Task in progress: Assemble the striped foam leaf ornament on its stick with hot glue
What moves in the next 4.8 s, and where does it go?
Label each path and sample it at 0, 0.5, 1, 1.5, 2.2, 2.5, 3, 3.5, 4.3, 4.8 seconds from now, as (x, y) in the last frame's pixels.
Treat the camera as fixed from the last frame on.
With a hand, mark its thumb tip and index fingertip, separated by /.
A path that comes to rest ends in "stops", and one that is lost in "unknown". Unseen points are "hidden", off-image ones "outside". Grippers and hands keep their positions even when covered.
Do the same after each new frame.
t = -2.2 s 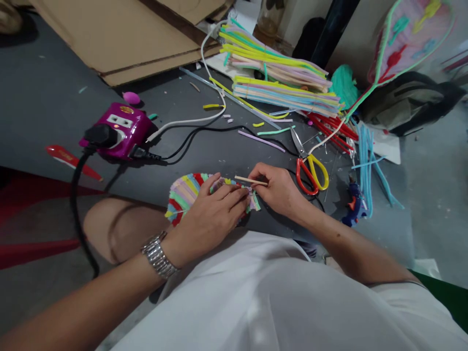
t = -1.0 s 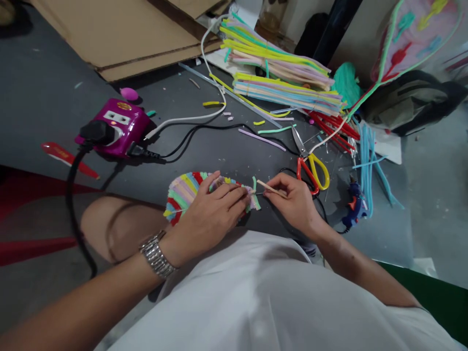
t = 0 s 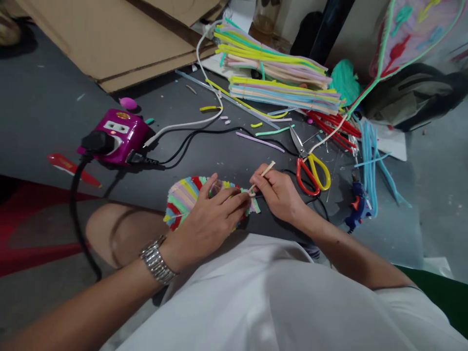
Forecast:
small wooden stick: (263, 174) (250, 187) (277, 181) (276, 189) (267, 189) (264, 194) (274, 176) (267, 172) stops
left hand: (241, 213)/(249, 209) (240, 213)/(248, 208) (240, 213)/(249, 207) (239, 215)/(251, 207) (241, 217)/(252, 209) (240, 216)/(253, 209) (239, 213)/(251, 212) (238, 212)/(250, 211) (239, 209)/(252, 204) (246, 216)/(260, 206)
right hand: (252, 176)/(253, 188) (243, 186)/(249, 198) (265, 180)/(260, 192) (265, 188)/(258, 199) (258, 189)/(255, 200) (255, 192)/(252, 203) (265, 173)/(254, 174) (257, 188)/(255, 181) stops

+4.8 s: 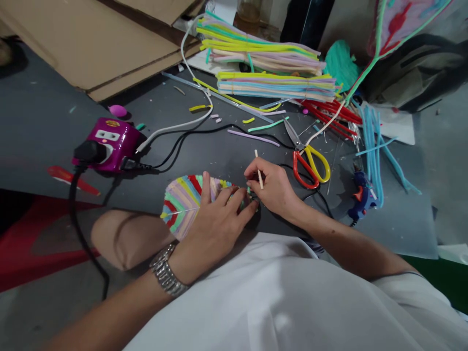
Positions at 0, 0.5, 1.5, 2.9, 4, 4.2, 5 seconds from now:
small wooden stick: (259, 170) (258, 169) (261, 171) (270, 190) (273, 228) (271, 232) (256, 221)
left hand: (243, 214)/(256, 203) (244, 213)/(253, 200) (244, 213)/(253, 201) (238, 208)/(249, 203) stops
right hand: (252, 184)/(249, 180) (252, 184)/(249, 180) (250, 185)/(248, 181) (255, 180)/(266, 197) (270, 229)/(261, 228) (270, 235)/(257, 235) (264, 229)/(256, 237)

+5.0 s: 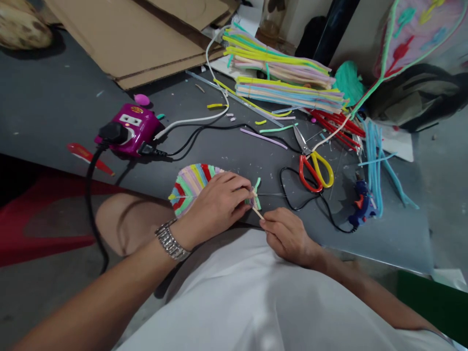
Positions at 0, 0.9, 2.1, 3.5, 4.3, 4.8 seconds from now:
small wooden stick: (261, 216) (277, 232) (272, 225) (282, 228) (276, 217) (290, 181)
left hand: (251, 202)/(253, 200) (250, 202)/(255, 200) (251, 198)/(252, 200) (253, 196)/(252, 199) (252, 195)/(258, 191) (246, 192)/(254, 184)
right hand: (268, 225)/(261, 232) (275, 228)/(267, 233) (273, 227)/(265, 233) (281, 226)/(273, 228) (273, 216)/(266, 218) (278, 199)/(272, 194)

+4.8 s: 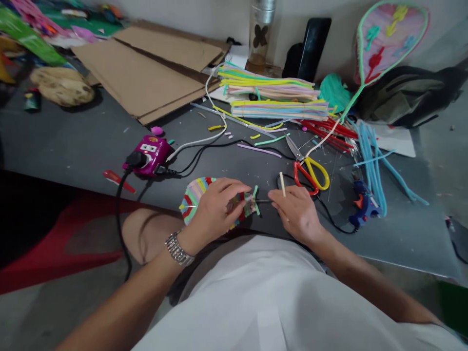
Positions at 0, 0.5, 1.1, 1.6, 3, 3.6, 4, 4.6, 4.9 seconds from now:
striped pipe-cleaner leaf: (205, 198) (209, 190) (247, 200) (250, 193) (257, 195) (258, 195) (259, 195) (257, 194) (253, 200)
small wooden stick: (283, 186) (276, 169) (299, 168) (291, 152) (291, 144) (297, 159) (292, 158) (294, 153) (293, 154)
left hand: (243, 200)/(250, 192) (225, 208)/(236, 192) (243, 181)/(235, 173) (241, 171)/(245, 160) (245, 172)/(252, 167) (247, 171)/(256, 166) (248, 173)/(258, 168) (245, 171)/(249, 160) (243, 176)/(232, 154)
right hand: (274, 204)/(267, 199) (264, 189)/(262, 189) (268, 182)/(264, 182) (265, 168)/(259, 169) (266, 161)/(264, 158) (268, 173)/(264, 170) (263, 169)/(264, 172) (267, 166)/(267, 170) (268, 172)/(269, 181)

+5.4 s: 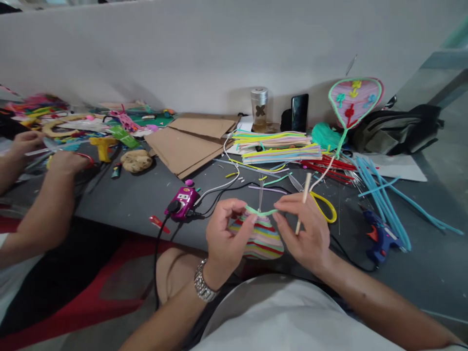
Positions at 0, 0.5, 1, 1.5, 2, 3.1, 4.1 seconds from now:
striped pipe-cleaner leaf: (260, 236) (252, 217) (245, 217) (243, 215) (240, 213) (248, 214) (248, 216)
small wooden stick: (303, 202) (290, 200) (279, 197) (277, 196) (271, 196) (263, 179) (274, 189)
left hand: (251, 215)/(243, 207) (249, 206)/(243, 206) (243, 205)/(241, 206) (238, 203)/(232, 199) (235, 200)/(224, 193) (241, 202)/(230, 196) (241, 203)/(245, 200)
right hand: (275, 216)/(272, 213) (266, 210)/(262, 212) (256, 210)/(253, 213) (253, 208)/(249, 209) (249, 207)/(243, 205) (250, 203)/(252, 204) (254, 203)/(250, 206)

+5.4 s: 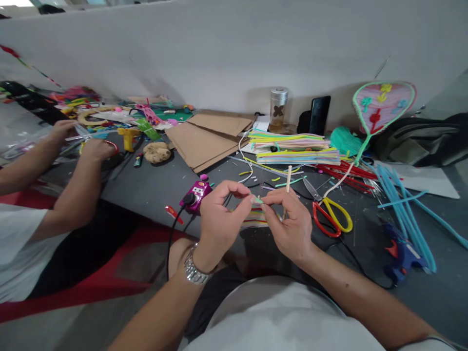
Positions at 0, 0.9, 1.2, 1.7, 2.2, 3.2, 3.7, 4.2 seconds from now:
striped pipe-cleaner leaf: (254, 215) (256, 217) (255, 216) (252, 218) (252, 218) (250, 217) (245, 220) (243, 219)
small wooden stick: (287, 187) (285, 184) (284, 184) (281, 182) (280, 187) (278, 182) (274, 181) (273, 181)
left hand: (248, 195)/(249, 195) (252, 202)/(254, 204) (250, 204)/(252, 203) (248, 205)/(247, 208) (243, 204)/(243, 211) (243, 207)/(243, 213) (244, 209)/(238, 213) (237, 205)/(241, 213)
right hand: (267, 204)/(262, 208) (265, 206)/(260, 209) (263, 206)/(258, 209) (261, 208)/(257, 209) (258, 209)/(254, 210) (258, 208)/(253, 210) stops

